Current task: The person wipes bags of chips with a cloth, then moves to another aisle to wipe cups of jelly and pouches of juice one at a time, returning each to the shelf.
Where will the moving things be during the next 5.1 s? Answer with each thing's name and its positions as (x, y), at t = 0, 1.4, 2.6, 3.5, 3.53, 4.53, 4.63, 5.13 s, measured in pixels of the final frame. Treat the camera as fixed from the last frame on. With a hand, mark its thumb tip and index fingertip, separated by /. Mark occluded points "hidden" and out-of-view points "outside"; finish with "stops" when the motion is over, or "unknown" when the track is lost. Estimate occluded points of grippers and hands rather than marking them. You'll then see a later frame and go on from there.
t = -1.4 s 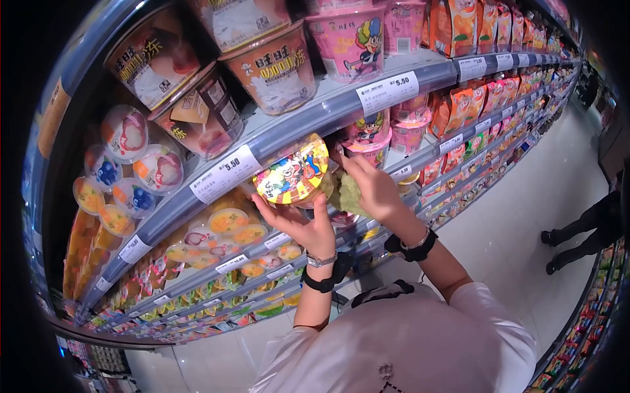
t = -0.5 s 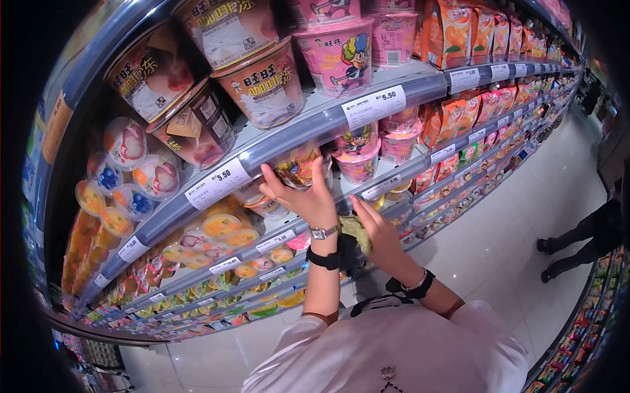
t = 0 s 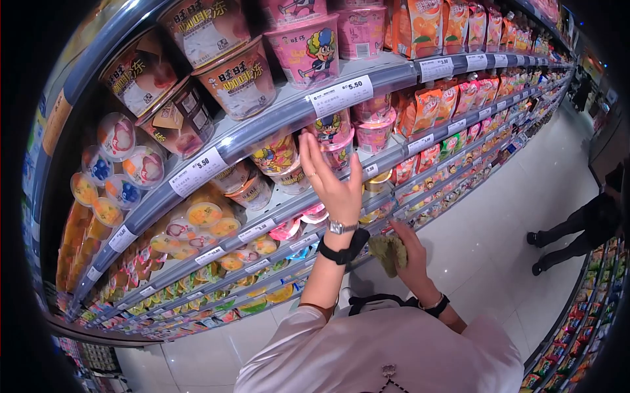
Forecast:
green cleaning cloth: (388, 253) (413, 295) (482, 186) (480, 156) (486, 154) (487, 137) (503, 165) (467, 141)
orange juice pouch: (417, 111) (417, 111) (436, 123) (447, 143) (448, 146) (436, 170) (435, 167) (440, 129)
left hand: (357, 155)/(317, 133) (387, 176)/(351, 163) (450, 122)/(449, 113) (449, 125)/(449, 129) (445, 124)/(444, 126) (415, 147)/(426, 134) (417, 144)/(424, 130) (440, 121)/(436, 122)
right hand: (396, 246)/(395, 224) (415, 292)/(417, 276) (490, 180)/(488, 171) (497, 174)/(485, 161) (507, 167)/(494, 154) (512, 175)/(487, 165) (518, 171)/(490, 166) (470, 172)/(456, 157)

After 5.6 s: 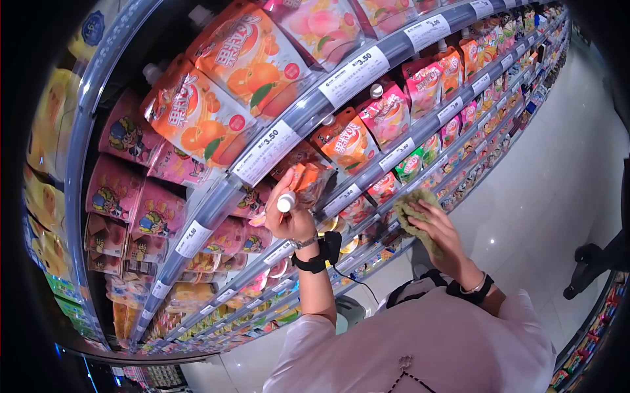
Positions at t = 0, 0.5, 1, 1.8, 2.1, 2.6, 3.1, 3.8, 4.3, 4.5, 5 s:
green cleaning cloth: (417, 214) (414, 229) (404, 238) (404, 208) (349, 165) (338, 174) (402, 252) (427, 210) (385, 295) (378, 287) (406, 317)
orange juice pouch: (306, 184) (314, 176) (317, 172) (305, 170) stops
orange juice pouch: (345, 142) (345, 142) (345, 142) (345, 142) (331, 134) (334, 137) (400, 202) (395, 256) (376, 262) (392, 300) (367, 268)
left hand: (291, 196)/(283, 185) (296, 178)/(287, 170) (305, 172)/(276, 176) (347, 170)/(313, 154) (358, 192)/(329, 168) (346, 202)/(320, 182) (353, 222)/(311, 198) (370, 272)/(388, 248) (367, 290)/(382, 265) (378, 300)/(386, 270) (344, 285)/(369, 265)
right hand: (424, 239)/(411, 221) (422, 240)/(412, 225) (410, 250)/(400, 236) (408, 207)/(393, 179) (355, 153)/(334, 115) (340, 155)/(335, 132) (397, 234)/(399, 216) (432, 182)/(420, 173) (381, 336)/(347, 323) (388, 313)/(347, 298) (418, 333)/(394, 332)

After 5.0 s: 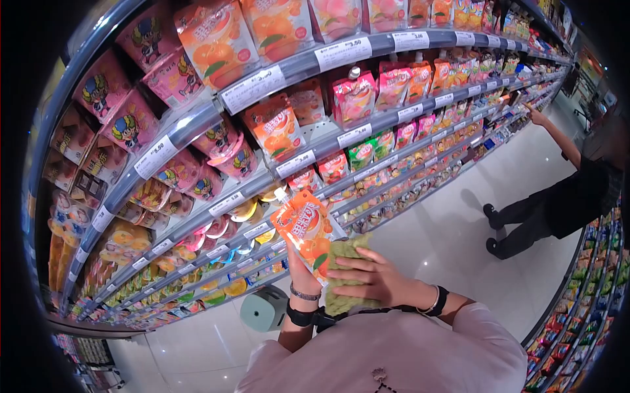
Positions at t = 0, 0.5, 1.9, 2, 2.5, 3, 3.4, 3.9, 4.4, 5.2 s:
green cleaning cloth: (346, 275) (413, 225) (373, 187) (368, 185) (352, 144) (337, 135) (324, 130) (352, 111) (389, 152) (359, 86)
orange juice pouch: (309, 232) (376, 211) (336, 189) (335, 187) (321, 135) (313, 128) (310, 124) (320, 109) (317, 109) (314, 110)
left hand: (287, 238)/(314, 223) (374, 222)/(390, 204) (340, 172)/(326, 170) (339, 180)/(327, 170) (296, 148)/(285, 131) (301, 156)/(291, 135) (311, 138)/(282, 116) (306, 123)/(304, 102) (302, 110)/(307, 91) (349, 122)/(337, 99)
right hand: (357, 296)/(334, 287) (413, 256)/(400, 228) (366, 179)/(363, 147) (359, 181)/(352, 156) (340, 140)/(338, 131) (332, 124)/(329, 122) (320, 116)/(322, 114) (351, 108)/(355, 86) (384, 151)/(391, 132) (361, 93)/(364, 69)

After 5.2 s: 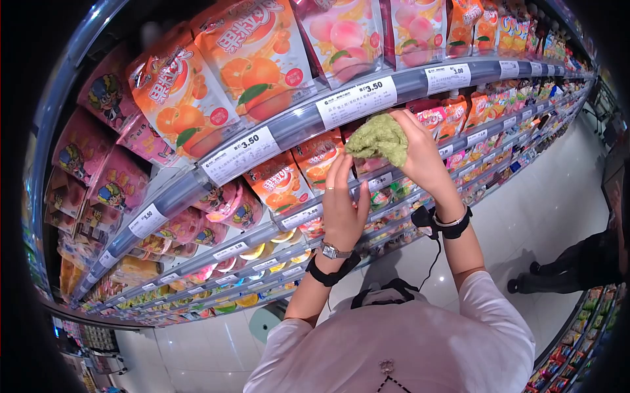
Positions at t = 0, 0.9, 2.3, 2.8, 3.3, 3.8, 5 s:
green cleaning cloth: (378, 140) (448, 228) (412, 222) (435, 201) (399, 153) (391, 137) (394, 141)
pink peach juice pouch: (370, 160) (400, 230) (402, 264) (391, 238) (368, 196) (366, 199) (373, 139)
pink peach juice pouch: hidden (376, 139) (376, 139) (387, 171) (373, 140) (363, 136) hidden
left hand: (363, 183)/(349, 157) (394, 264)/(393, 195) (396, 263)/(406, 247) (378, 243)/(387, 231) (354, 204)/(362, 193) (353, 216)/(360, 200) (376, 202)/(353, 165)
right hand: (381, 148)/(386, 116) (437, 212)/(454, 201) (406, 231)/(411, 190) (438, 191)/(426, 183) (402, 160)/(403, 135) (393, 124)/(386, 117) (368, 148)/(415, 111)

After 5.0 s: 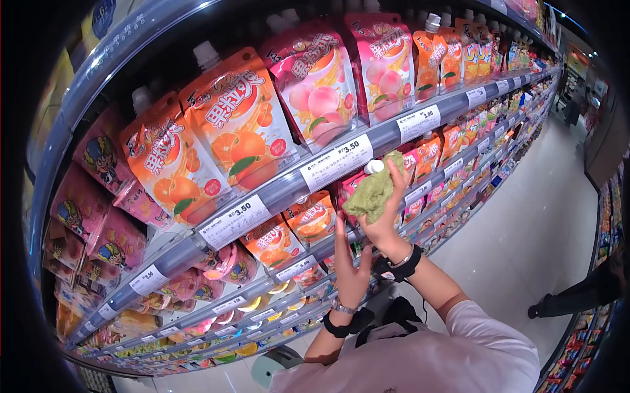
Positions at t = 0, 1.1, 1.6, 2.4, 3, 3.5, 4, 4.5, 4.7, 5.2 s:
green cleaning cloth: (374, 192) (409, 160) (412, 186) (500, 228) (471, 251) (488, 241) (465, 251) (495, 217) (476, 246) (490, 239)
pink peach juice pouch: (406, 164) (406, 164) (407, 175) (489, 240) (466, 273) (454, 252) (449, 254) (432, 255) (424, 264) (405, 286)
left hand: (364, 248)/(338, 217) (342, 240)/(310, 217) (336, 221)/(314, 200) (484, 271)/(469, 221) (461, 255)/(453, 243) (448, 257)/(455, 240) (439, 263)/(432, 247) (404, 255)/(416, 240) (410, 257)/(420, 242) (372, 283)/(385, 269)
right hand: (351, 200)/(391, 161) (406, 172)/(425, 137) (411, 189)/(420, 160) (491, 228)/(485, 206) (475, 264)/(465, 234) (486, 256)/(482, 219) (460, 269)/(449, 249) (495, 234)/(479, 217) (476, 253)/(459, 229) (486, 241)/(473, 231)

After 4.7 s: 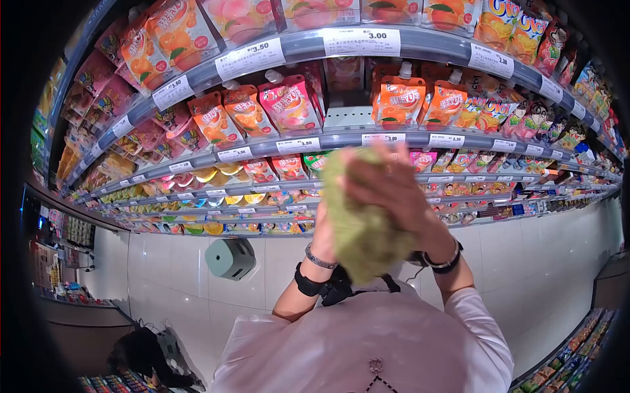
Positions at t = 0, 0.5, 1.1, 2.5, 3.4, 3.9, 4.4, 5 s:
green cleaning cloth: (362, 216) (405, 230) (334, 176) (357, 122) (360, 94) (363, 98) (416, 170) (392, 117)
pink peach juice pouch: (333, 210) (310, 221) (286, 203) (328, 106) (336, 98) (336, 95) (345, 97) (345, 97)
left hand: (320, 191)/(346, 185) (274, 196)/(295, 191) (283, 204)/(277, 192) (340, 163)/(310, 128) (312, 203)/(312, 177) (313, 203)/(314, 177) (315, 204)/(316, 179) (285, 204)/(285, 190)
right hand: (364, 227)/(343, 178) (400, 228)/(387, 203) (338, 180)/(325, 131) (359, 106)/(367, 93) (381, 92)/(379, 81) (385, 103)/(384, 76) (427, 161)/(442, 147) (410, 122)/(431, 84)

